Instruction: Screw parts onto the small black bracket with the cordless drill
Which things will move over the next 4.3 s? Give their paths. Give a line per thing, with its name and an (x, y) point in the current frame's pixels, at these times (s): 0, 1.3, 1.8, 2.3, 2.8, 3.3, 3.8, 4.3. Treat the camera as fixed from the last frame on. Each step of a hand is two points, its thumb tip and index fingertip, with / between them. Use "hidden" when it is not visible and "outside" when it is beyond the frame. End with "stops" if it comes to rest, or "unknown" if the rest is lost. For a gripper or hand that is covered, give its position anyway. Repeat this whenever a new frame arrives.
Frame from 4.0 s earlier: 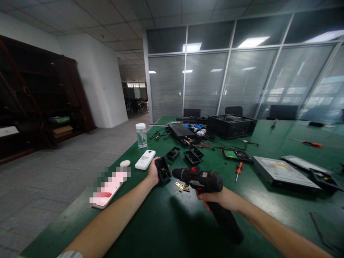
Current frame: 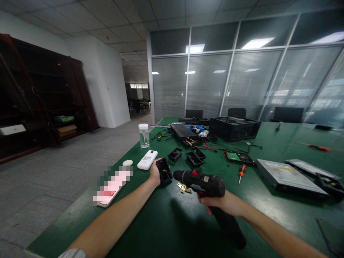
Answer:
right hand: (201, 203)/(201, 202) (203, 209)/(195, 197) (205, 205)/(198, 198) stops

